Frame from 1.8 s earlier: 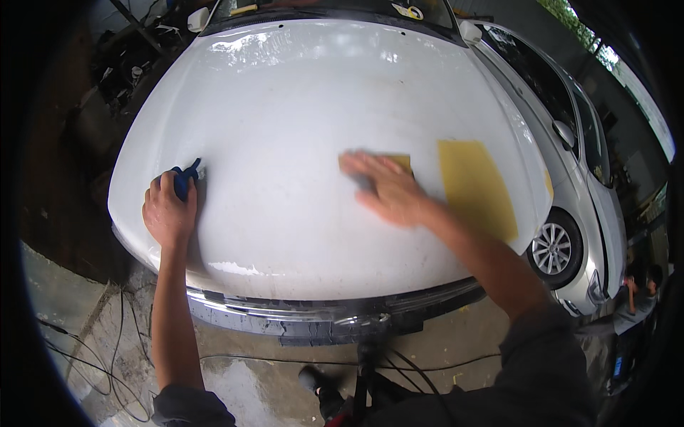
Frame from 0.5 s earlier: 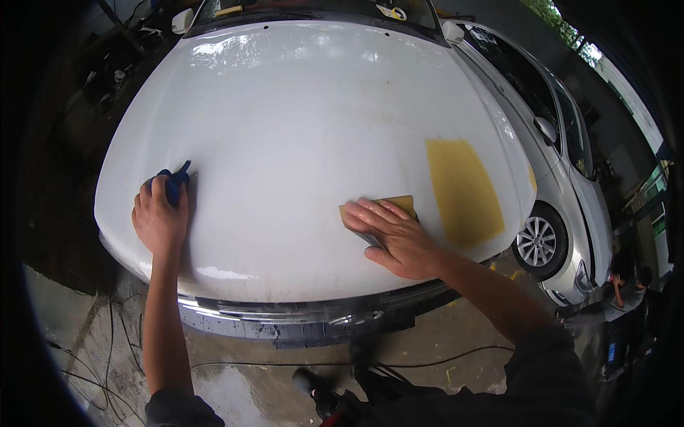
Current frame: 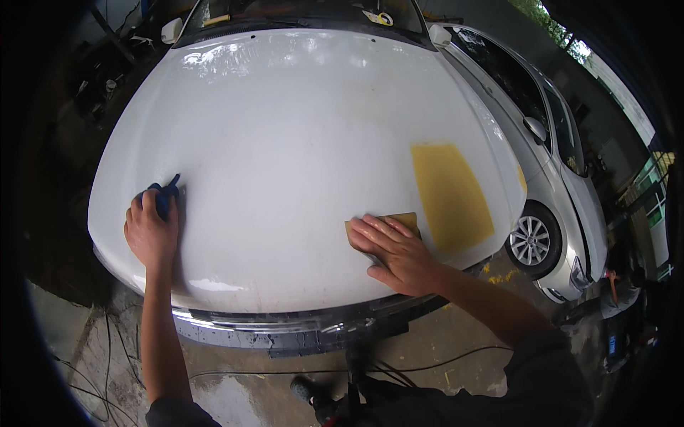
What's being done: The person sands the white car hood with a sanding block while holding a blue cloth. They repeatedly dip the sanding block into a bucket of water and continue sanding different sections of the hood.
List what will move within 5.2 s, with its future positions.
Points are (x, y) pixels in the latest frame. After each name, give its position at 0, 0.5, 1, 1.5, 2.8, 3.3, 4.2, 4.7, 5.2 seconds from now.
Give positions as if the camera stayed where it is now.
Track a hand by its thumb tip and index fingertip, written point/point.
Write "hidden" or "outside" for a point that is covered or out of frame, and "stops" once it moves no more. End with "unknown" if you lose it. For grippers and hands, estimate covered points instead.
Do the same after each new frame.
blue cloth: (162, 197) (161, 197) (158, 198) (159, 199) (169, 188) (163, 192) (171, 186) (164, 190) (164, 191)
sanding block with yellow-backed sandpaper: (382, 232) (384, 222) (385, 220) (383, 219) (377, 162) (368, 178) (376, 143) (338, 176) (338, 173)
right hand: (369, 271)/(354, 233) (373, 255)/(358, 221) (374, 255)/(356, 223) (373, 260)/(356, 224) (357, 174)/(349, 156) (351, 198)/(338, 176) (354, 155)/(348, 138) (327, 207)/(311, 184) (327, 202)/(315, 177)

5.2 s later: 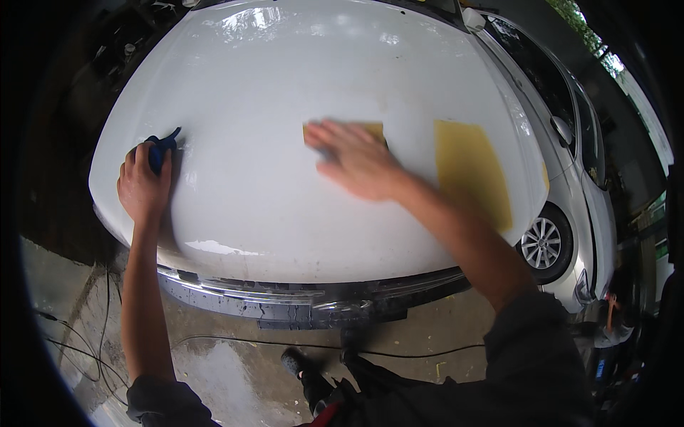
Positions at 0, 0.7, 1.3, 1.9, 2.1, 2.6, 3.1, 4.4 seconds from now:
sanding block with yellow-backed sandpaper: (344, 138) (340, 181) (342, 105) (358, 108) (343, 214) (381, 192) (371, 147) (379, 67)
left hand: (167, 152)/(152, 144) (164, 155)/(149, 148) (172, 148)/(158, 139) (174, 147)/(160, 139) (163, 157)/(149, 149) (164, 160)/(149, 151) (158, 163)/(145, 157) (171, 158)/(158, 149)
right hand: (329, 169)/(319, 141) (329, 208)/(306, 176) (317, 135)/(310, 118) (330, 122)/(328, 105) (329, 260)/(309, 222) (367, 231)/(350, 196) (357, 174)/(343, 146) (351, 67)/(354, 58)

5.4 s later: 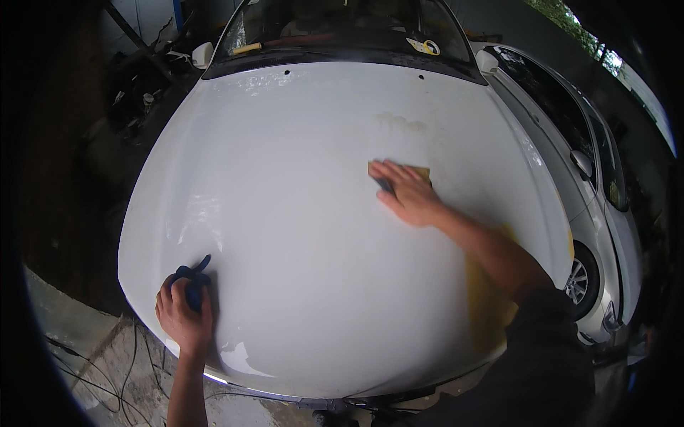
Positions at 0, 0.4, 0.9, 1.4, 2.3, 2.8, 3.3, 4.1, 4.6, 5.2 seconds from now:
blue cloth: (192, 285) (201, 276) (197, 282) (226, 353) (132, 305) (192, 294) (206, 312) (100, 125) (265, 159) (244, 121)
sanding block with yellow-backed sandpaper: (400, 176) (415, 146) (416, 153) (481, 305) (168, 268) hidden hidden outside outside hidden
left hand: (197, 290)/(184, 281) (209, 281)/(196, 272) (204, 287)/(189, 278) (236, 368)/(228, 353) (128, 300)/(128, 300) (188, 306)/(190, 298) (199, 315)/(202, 313) (111, 127)/(112, 117) (269, 150)/(253, 130) (264, 112)/(260, 106)
right hand: (380, 193)/(376, 170) (392, 154)/(391, 138) (394, 156)/(393, 140) (511, 310)/(492, 289) (157, 259)/(174, 245) unknown

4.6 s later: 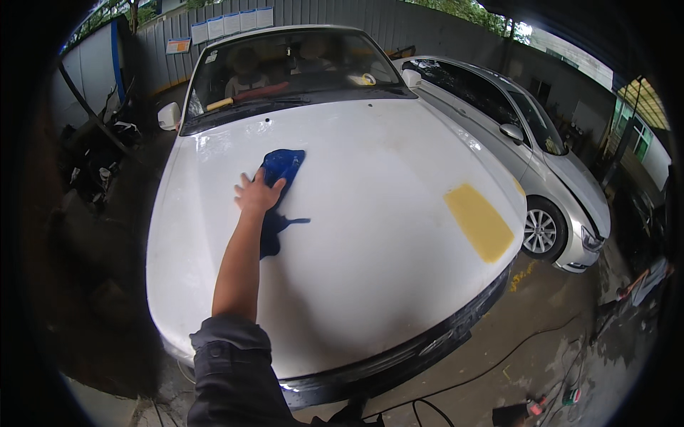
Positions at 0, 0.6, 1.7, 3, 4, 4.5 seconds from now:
blue cloth: (275, 190) (237, 168) (430, 220) (389, 298) (456, 188) (313, 217)
sanding block with yellow-backed sandpaper: (511, 415) hidden (527, 406) (493, 214) (431, 252) (421, 192)
left hand: (279, 181)/(258, 169) (253, 158)/(247, 154) (420, 230)/(439, 226) (379, 275)/(400, 249) (454, 204)/(441, 185) (315, 234)/(300, 214)
right hand: (530, 405)/(521, 401) (544, 408)/(534, 408) (543, 399)/(532, 396) (493, 242)/(494, 210) (421, 281)/(405, 261) (404, 209)/(397, 187)

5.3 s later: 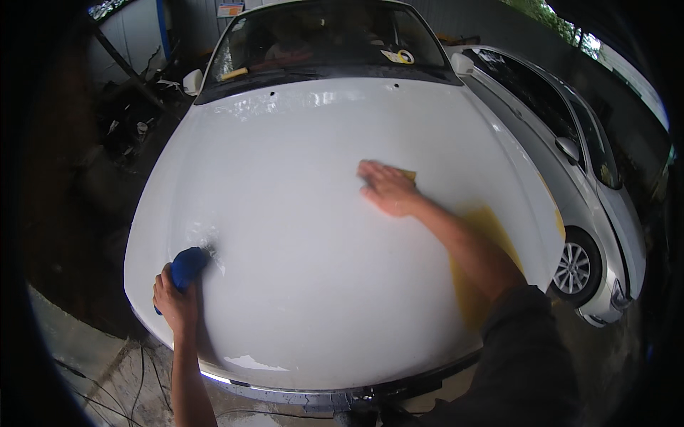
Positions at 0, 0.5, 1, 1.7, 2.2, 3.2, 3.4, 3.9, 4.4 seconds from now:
blue cloth: (187, 268) (201, 256) (208, 254) (188, 273) (187, 274) (184, 268) (201, 250) (236, 255) (200, 249)
sanding block with yellow-backed sandpaper: (389, 177) (414, 144) (407, 140) (318, 212) (324, 240) (372, 292) (404, 173) (370, 235) (257, 292)
left hand: (187, 282)/(167, 264) (204, 270)/(183, 251) (209, 268)/(188, 247) (191, 286)/(171, 268) (189, 288)/(169, 269) (185, 282)/(164, 264) (202, 265)/(181, 246) (235, 266)/(219, 248) (196, 267)/(182, 244)
right hand: (362, 190)/(362, 173) (385, 140)/(392, 128) (378, 135)/(385, 126) (307, 244)/(295, 221) (316, 271)/(298, 247) (366, 336)/(344, 307) (377, 181)/(377, 164) (331, 246)/(341, 218) (222, 310)/(227, 283)

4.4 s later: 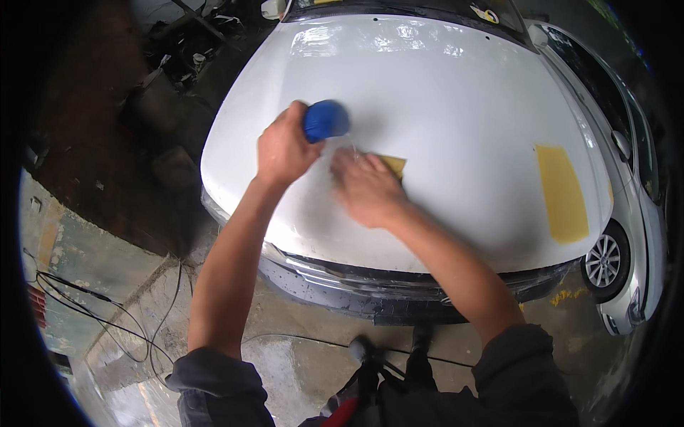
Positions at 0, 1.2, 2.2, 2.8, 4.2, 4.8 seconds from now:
blue cloth: (323, 121) (221, 166) (238, 163) (258, 154) (329, 134) (353, 145)
sanding block with yellow-backed sandpaper: (374, 170) (416, 149) (351, 163) (341, 178) (333, 227) (472, 248)
left hand: (312, 139)/(302, 115) (228, 178)/(212, 169) (239, 178)/(223, 155) (259, 168)/(250, 136) (319, 139)/(325, 118) (341, 153)/(348, 131)
right hand: (333, 186)/(340, 161) (380, 160)/(388, 136) (320, 177)/(329, 153) (306, 177)/(324, 157) (314, 216)/(329, 195) (451, 219)/(471, 213)

